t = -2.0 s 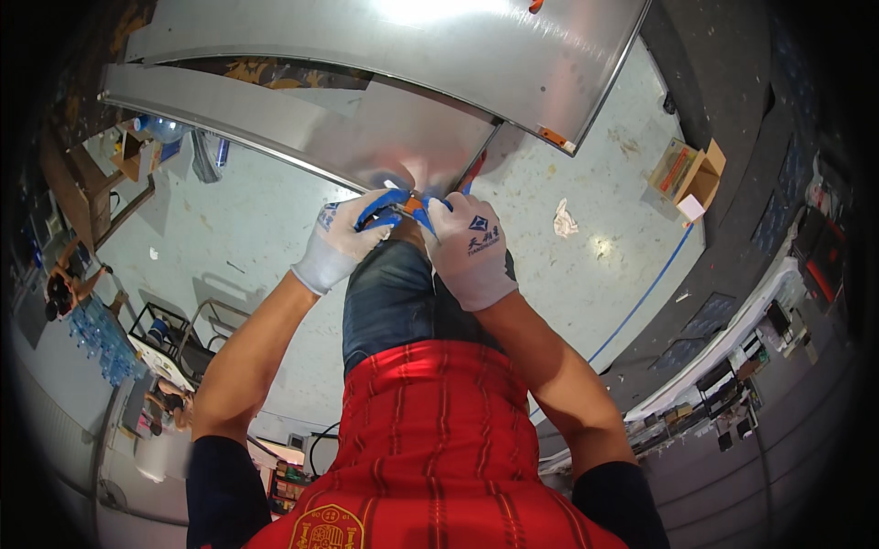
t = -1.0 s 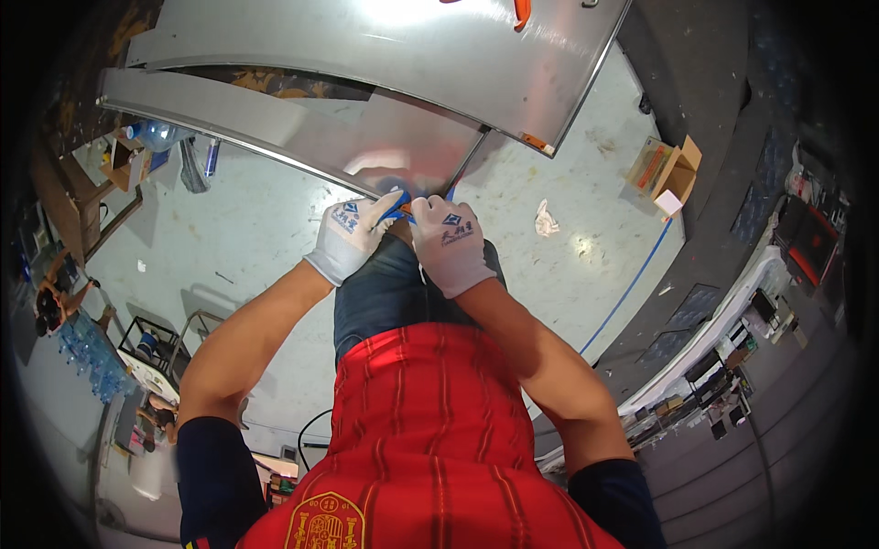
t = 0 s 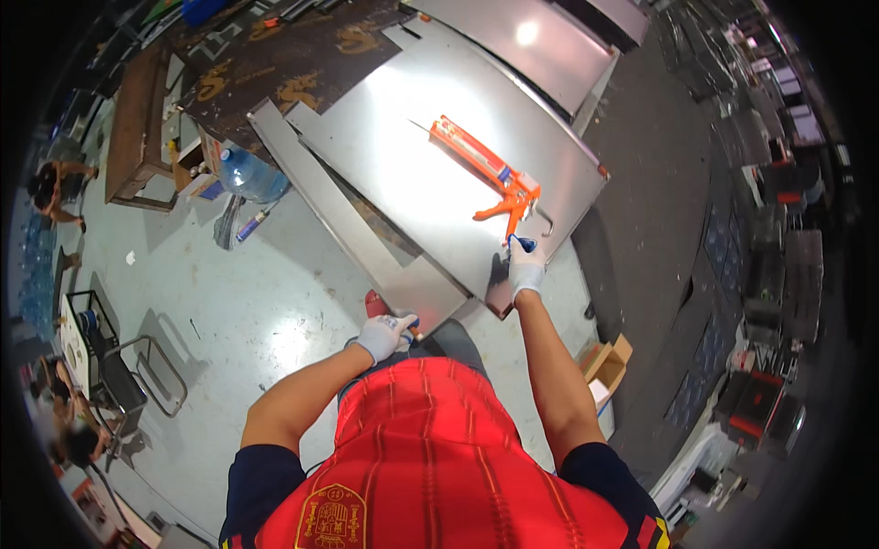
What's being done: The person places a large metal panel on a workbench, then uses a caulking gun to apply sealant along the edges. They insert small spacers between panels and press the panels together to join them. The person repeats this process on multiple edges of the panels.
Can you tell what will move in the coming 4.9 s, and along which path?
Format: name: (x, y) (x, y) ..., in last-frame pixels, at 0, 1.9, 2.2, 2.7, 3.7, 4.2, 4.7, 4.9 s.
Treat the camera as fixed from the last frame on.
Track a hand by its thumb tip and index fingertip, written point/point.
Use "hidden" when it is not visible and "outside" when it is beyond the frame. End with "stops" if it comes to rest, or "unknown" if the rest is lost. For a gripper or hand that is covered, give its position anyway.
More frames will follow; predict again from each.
orange caulking gun: (489, 169) (540, 272) (539, 271) (540, 271) (531, 276) (497, 239) (413, 282) (383, 296)
small orange spacer: hidden (362, 253) (357, 252) (362, 246) (337, 260) (324, 275) (246, 317) (228, 322)
left hand: (408, 340)/(413, 319) (348, 259)/(356, 249) (342, 253)/(351, 247) (346, 256)/(354, 245) (321, 273)/(325, 251) (314, 293)/(317, 274) (239, 335)/(243, 323) (222, 337)/(227, 330)
right hand: (502, 239)/(508, 245) (577, 330)/(557, 324) (579, 330)/(557, 324) (590, 334)/(568, 330) (598, 324)/(577, 324) (589, 292)/(564, 289) (526, 310)/(502, 310) (498, 323)/(473, 327)

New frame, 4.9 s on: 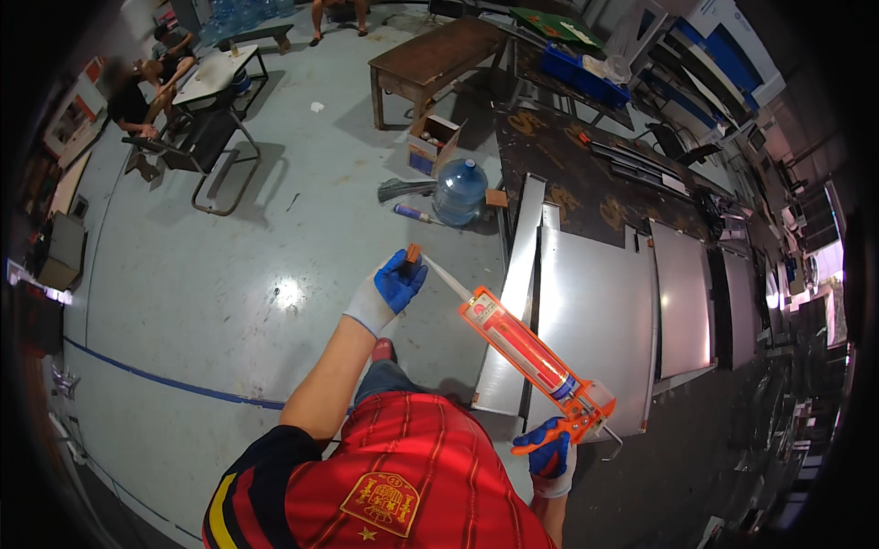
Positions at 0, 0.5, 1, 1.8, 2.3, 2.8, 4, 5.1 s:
orange caulking gun: (536, 361) (508, 336) (494, 323) (491, 303) (574, 297) (586, 293) (585, 283) (585, 283)
small orange spacer: (413, 253) (394, 223) (375, 214) (368, 214) (384, 216) (472, 169) (536, 190) (532, 176)
left hand: (397, 252)/(403, 253) (381, 228)/(386, 230) (364, 221)/(371, 221) (358, 222)/(363, 223) (366, 219)/(370, 221) (450, 169)/(452, 174) (509, 183)/(520, 189) (508, 176)/(519, 184)
right hand: (569, 433)/(551, 425) (545, 417)/(527, 407) (532, 402)/(511, 394) (532, 381)/(512, 371) (570, 344)/(563, 329) (569, 330)/(563, 340) (520, 207)/(521, 215) (517, 186)/(520, 192)

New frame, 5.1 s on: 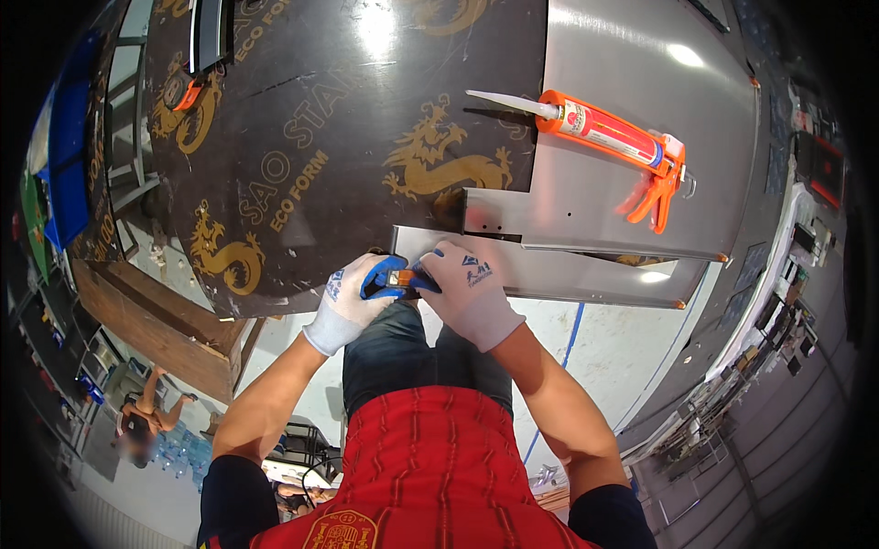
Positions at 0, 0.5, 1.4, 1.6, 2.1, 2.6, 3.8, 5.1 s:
orange caulking gun: (613, 139) (613, 139) (613, 139) (613, 139) (613, 139) (613, 139) (779, 260) (776, 174)
large notched metal panel: (639, 137) (639, 137) (639, 137) (639, 137) (639, 137) (639, 137) (639, 137) (635, 155)
left hand: (395, 295)/(398, 263) (392, 297)/(396, 268) (388, 288)/(395, 262) (392, 281)/(399, 255) (389, 265)/(393, 245) (552, 246)/(541, 210) (767, 283)/(762, 261) (646, 290)/(635, 290)
right hand: (420, 285)/(427, 271) (422, 290)/(423, 273) (422, 284)/(420, 271) (416, 280)/(421, 265) (537, 344)/(551, 324) (566, 363)/(561, 358) (763, 312)/(764, 282) (772, 150)/(766, 152)

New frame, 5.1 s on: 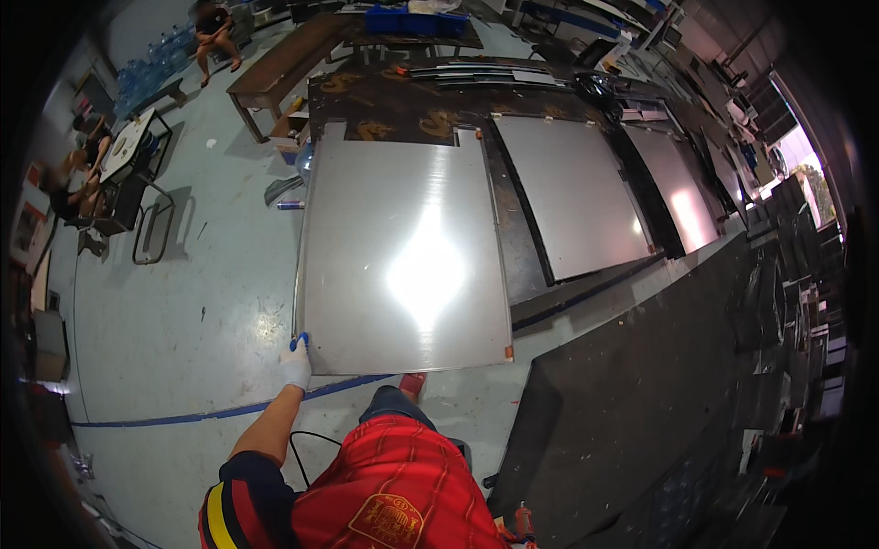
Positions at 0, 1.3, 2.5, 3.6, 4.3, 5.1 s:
orange caulking gun: (523, 524) (655, 360) (609, 228) (586, 232) (595, 223) (596, 213)
large notched metal panel: (405, 247) (369, 262) (383, 258) stops
large rectangular metal panel: (574, 192) (574, 192) (574, 192) (573, 198) (559, 202) (557, 197)
left hand: (303, 338)/(299, 345) (399, 372)/(408, 370) (489, 303)/(475, 301) (496, 310)/(495, 312) (517, 312)/(514, 307) (528, 293)/(525, 298)
right hand: (543, 510)/(533, 506) (650, 398)/(643, 386) (632, 256)/(615, 252) (641, 274)/(639, 272) (631, 245)/(633, 231) (613, 236)/(620, 224)

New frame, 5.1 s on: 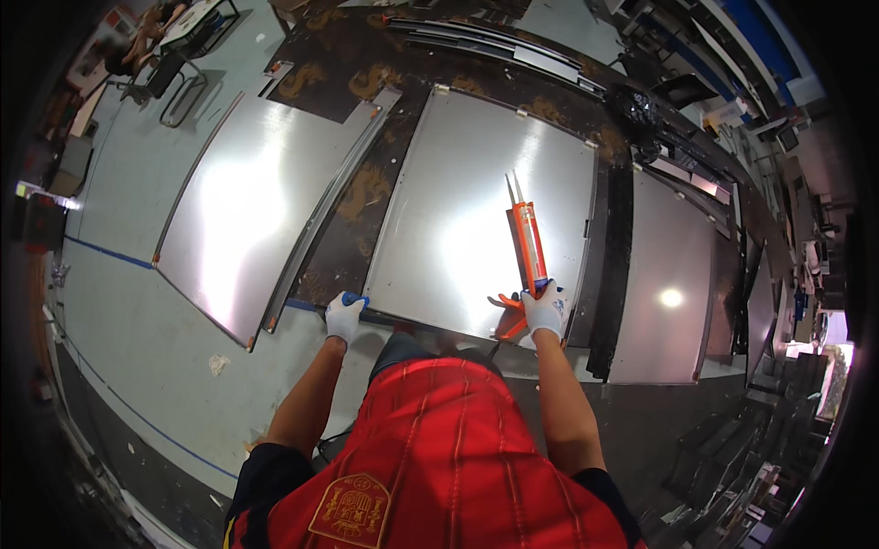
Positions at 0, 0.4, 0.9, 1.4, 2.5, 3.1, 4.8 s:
orange caulking gun: (529, 257) (530, 256) (531, 255) (526, 251) (526, 251) (516, 264) (637, 334)
left hand: (364, 300)/(359, 302) (361, 301)/(361, 300) (355, 287)/(347, 284) (379, 234)/(361, 214) (363, 241)/(352, 219) (354, 234)/(344, 216) (336, 363)/(339, 355)
right hand: (524, 296)/(548, 287) (527, 297)/(546, 293) (530, 298)/(548, 295) (493, 251)/(504, 229) (425, 130)/(436, 130) (508, 290)/(536, 278) (420, 322)/(426, 305)

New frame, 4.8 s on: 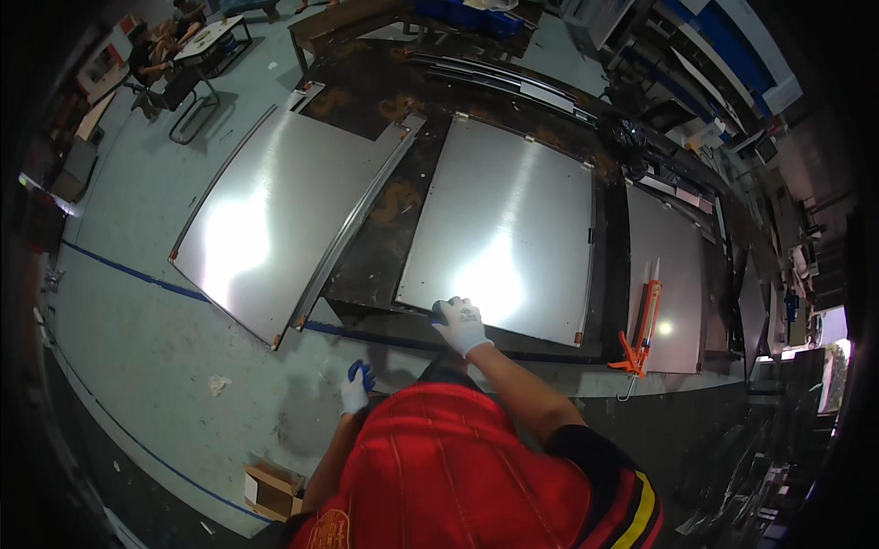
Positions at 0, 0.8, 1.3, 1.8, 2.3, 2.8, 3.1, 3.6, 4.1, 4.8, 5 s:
large rectangular metal panel: (505, 226) (529, 190) (510, 219) (512, 212) (512, 212) (512, 212) (512, 212) (512, 212) (512, 212) hidden hidden
left hand: (358, 367)/(360, 360) (275, 454)/(280, 448) (223, 416)/(227, 409) (204, 411)/(213, 416) (160, 323)/(170, 344) (161, 261)/(163, 265) (171, 210)/(172, 215) (196, 109)/(197, 116) (241, 50)/(241, 54) (302, 3)/(300, 6) outside
right hand: (446, 319)/(452, 303) (489, 262)/(496, 259) (442, 294)/(450, 288) (322, 287)/(343, 271) (277, 244)/(308, 247) (236, 145)/(257, 134) (224, 118)/(244, 112) (243, 133)/(252, 144) (290, 24)/(296, 28) (301, 49)/(300, 57) (335, 27)/(334, 36)

